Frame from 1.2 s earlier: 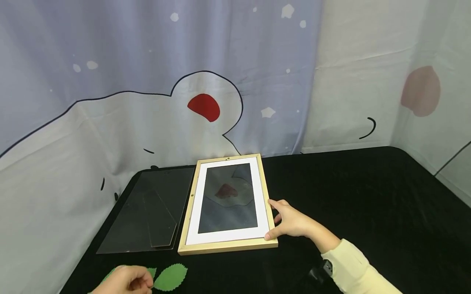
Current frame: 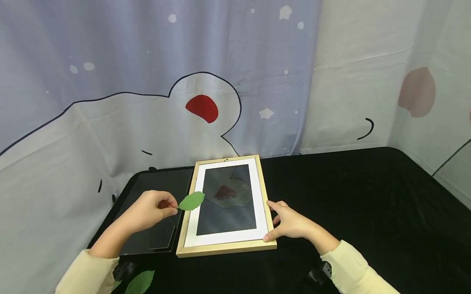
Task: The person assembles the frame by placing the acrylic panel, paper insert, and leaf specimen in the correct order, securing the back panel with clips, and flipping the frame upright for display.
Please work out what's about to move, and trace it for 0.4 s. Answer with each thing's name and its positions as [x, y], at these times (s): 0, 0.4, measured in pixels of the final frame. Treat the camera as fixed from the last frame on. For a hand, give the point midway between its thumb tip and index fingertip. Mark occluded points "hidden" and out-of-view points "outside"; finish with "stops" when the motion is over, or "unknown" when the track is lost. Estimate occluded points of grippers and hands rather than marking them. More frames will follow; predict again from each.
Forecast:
green leaf: [191, 201] [201, 185]
left hand: [176, 210] [184, 194]

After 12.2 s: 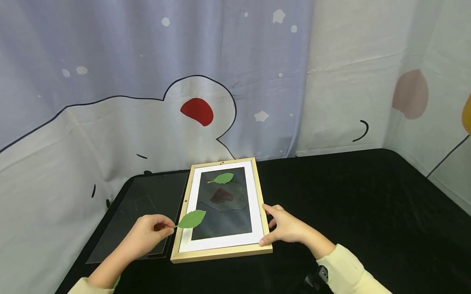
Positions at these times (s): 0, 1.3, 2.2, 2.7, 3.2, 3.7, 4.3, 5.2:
green leaf: [191, 220] [221, 195] [223, 189] stops
left hand: [173, 228] [203, 201] [208, 193] [208, 194] [207, 195] [206, 195] [199, 189] [172, 209]

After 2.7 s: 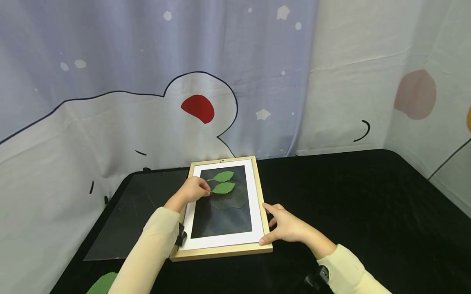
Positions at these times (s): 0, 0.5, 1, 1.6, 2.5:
left hand: [208, 192] [207, 194] [206, 193] [199, 187] [172, 207]

